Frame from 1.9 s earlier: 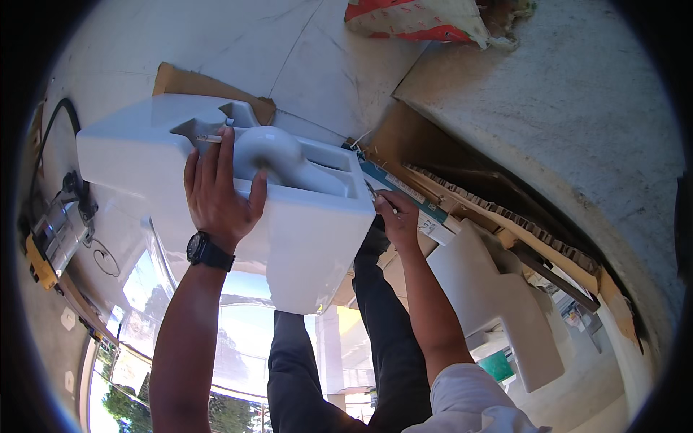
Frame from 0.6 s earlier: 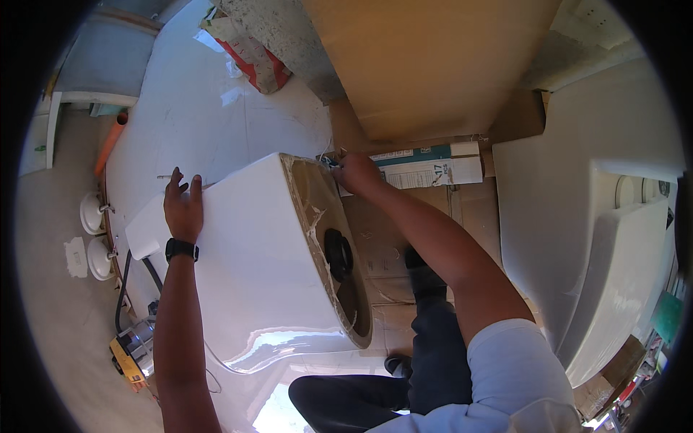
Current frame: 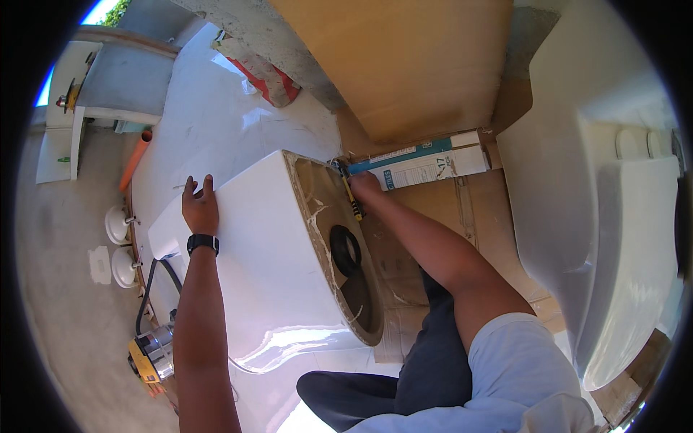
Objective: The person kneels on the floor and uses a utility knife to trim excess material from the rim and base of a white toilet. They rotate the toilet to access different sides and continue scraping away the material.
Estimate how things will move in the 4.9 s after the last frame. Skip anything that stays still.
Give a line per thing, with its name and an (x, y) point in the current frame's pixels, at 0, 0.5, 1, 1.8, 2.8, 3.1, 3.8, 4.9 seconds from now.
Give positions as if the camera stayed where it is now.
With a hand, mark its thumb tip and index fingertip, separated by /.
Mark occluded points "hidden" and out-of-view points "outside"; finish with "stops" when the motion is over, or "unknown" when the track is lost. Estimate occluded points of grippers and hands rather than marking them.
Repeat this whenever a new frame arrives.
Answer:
yellow and black utility knife: (351, 195) (349, 186) (348, 193) (337, 187) (333, 184) stops
right hand: (347, 177)/(349, 180) (350, 190)/(344, 177) (349, 183)/(344, 187) (337, 180)/(336, 183) (333, 177)/(332, 180) stops

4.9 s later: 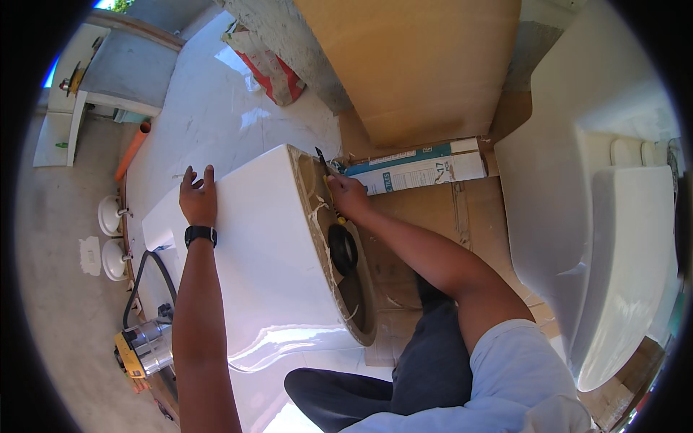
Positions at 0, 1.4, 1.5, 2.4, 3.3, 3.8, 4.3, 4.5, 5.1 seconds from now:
yellow and black utility knife: (328, 184) (315, 207) (311, 204) (314, 190) (317, 195) (315, 189) (349, 169) (343, 172) (329, 191)
cigarette: (180, 175) (194, 170) hidden hidden hidden hidden hidden (181, 174) (183, 175)
right hand: (328, 176)/(329, 176) (313, 185)/(311, 192) (313, 185)/(311, 191) (316, 180)/(317, 172) (318, 188)/(320, 182) (316, 181)/(317, 174) (347, 161)/(346, 169) (339, 168)/(335, 171) (329, 193)/(322, 184)

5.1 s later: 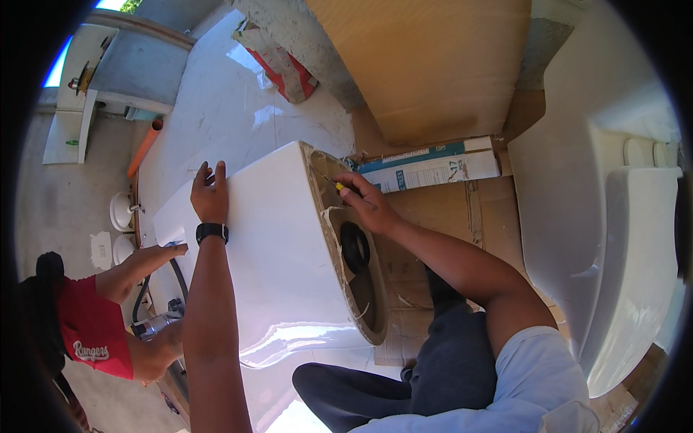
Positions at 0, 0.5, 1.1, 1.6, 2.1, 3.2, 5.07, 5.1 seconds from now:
yellow and black utility knife: (342, 188) (342, 190) (331, 190) (327, 165) (327, 170) (333, 170) (329, 129) (324, 129)
right hand: (342, 190)/(334, 181) (334, 191)/(331, 181) (329, 187)/(326, 177) (322, 170)/(322, 162) (325, 171)/(323, 163) (327, 173)/(326, 168) (343, 132)/(335, 127) (338, 130)/(330, 125)

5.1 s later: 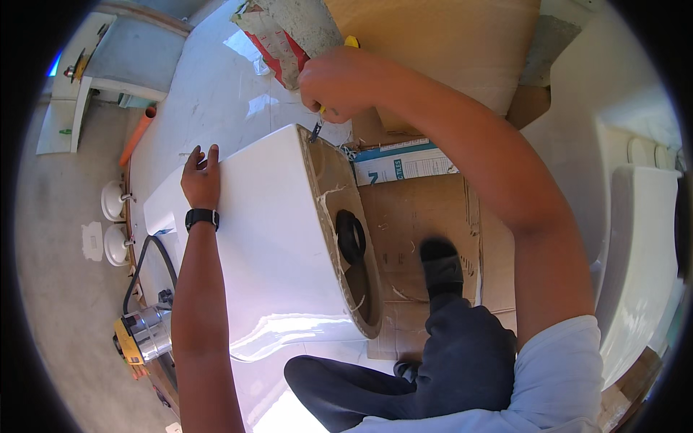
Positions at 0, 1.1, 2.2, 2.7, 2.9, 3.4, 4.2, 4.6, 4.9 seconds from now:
yellow and black utility knife: (323, 109) (306, 116) (315, 117) (315, 112) (315, 114) (348, 75) (346, 185) (328, 176) (331, 194)
cigarette: hidden hidden hidden hidden hidden hidden (189, 148) (217, 132) (220, 131)
left hand: (215, 146)/(198, 147) (216, 144)/(198, 145) (216, 145)/(198, 145) (216, 145)/(198, 146) (216, 145)/(198, 146) (216, 145)/(198, 145) (218, 145)/(202, 139) (263, 129)/(231, 125) (266, 129)/(235, 124)
right hand: (337, 111)/(329, 106) (309, 100)/(304, 101) (323, 107)/(316, 106) (318, 103)/(312, 98) (320, 106)/(314, 101) (335, 122)/(336, 122) (346, 178)/(339, 176) (330, 175)/(326, 171) (335, 197)/(330, 191)

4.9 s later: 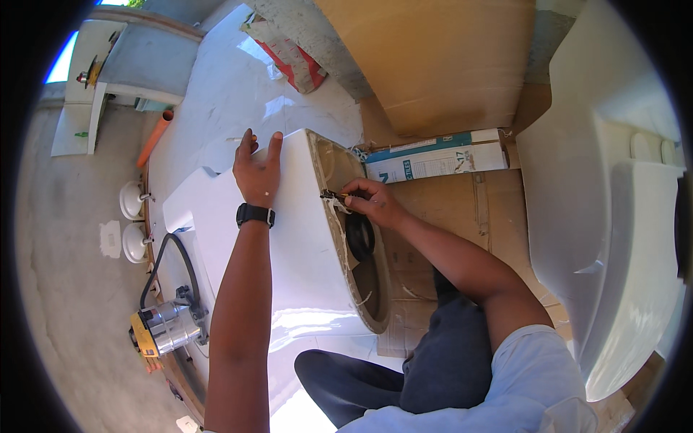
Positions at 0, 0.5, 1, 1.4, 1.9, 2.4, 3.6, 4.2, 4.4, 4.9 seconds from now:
yellow and black utility knife: (342, 197) (342, 200) (356, 218) (431, 179) (481, 203) (427, 225) (407, 314) (397, 313) (388, 307) (371, 298)
cigarette: (235, 139) (236, 139) (234, 138) (220, 195) (248, 373) hidden hidden hidden hidden hidden
left hand: (278, 136)/(249, 132) (280, 136)/(251, 131) (279, 136)/(250, 131) (266, 205)/(231, 185) (262, 370)/(250, 363) (345, 387)/(341, 382) outside outside outside outside/(241, 393)
right hand: (346, 200)/(341, 194) (345, 202)/(341, 196) (363, 220)/(357, 212) (428, 159)/(423, 161) (485, 205)/(487, 197) (429, 214)/(421, 219) (415, 287)/(403, 306) (410, 299)/(397, 305) (402, 293)/(389, 300) (386, 279)/(371, 289)

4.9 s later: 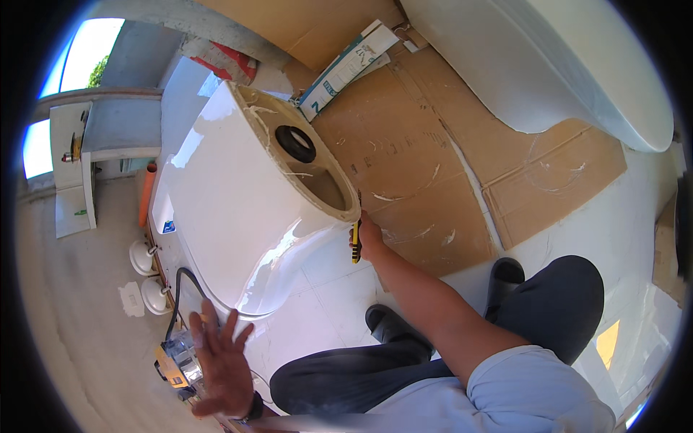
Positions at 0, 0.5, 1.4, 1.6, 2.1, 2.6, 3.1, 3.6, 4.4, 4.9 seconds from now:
yellow and black utility knife: (356, 233) (358, 232) (359, 226) (358, 225) (356, 224) (354, 222) (355, 223) (354, 215) (357, 219) (355, 228)
left hand: (193, 409)/(188, 311) (189, 253)/(179, 260) (205, 237)/(184, 245) stops
right hand: (363, 206)/(353, 223) (357, 207)/(352, 229) (359, 199)/(356, 227) (360, 200)/(356, 228) (357, 201)/(357, 228) (354, 199)/(357, 224) (356, 203)/(355, 230) (356, 198)/(361, 223) (358, 209)/(363, 231) (355, 219)/(360, 240)

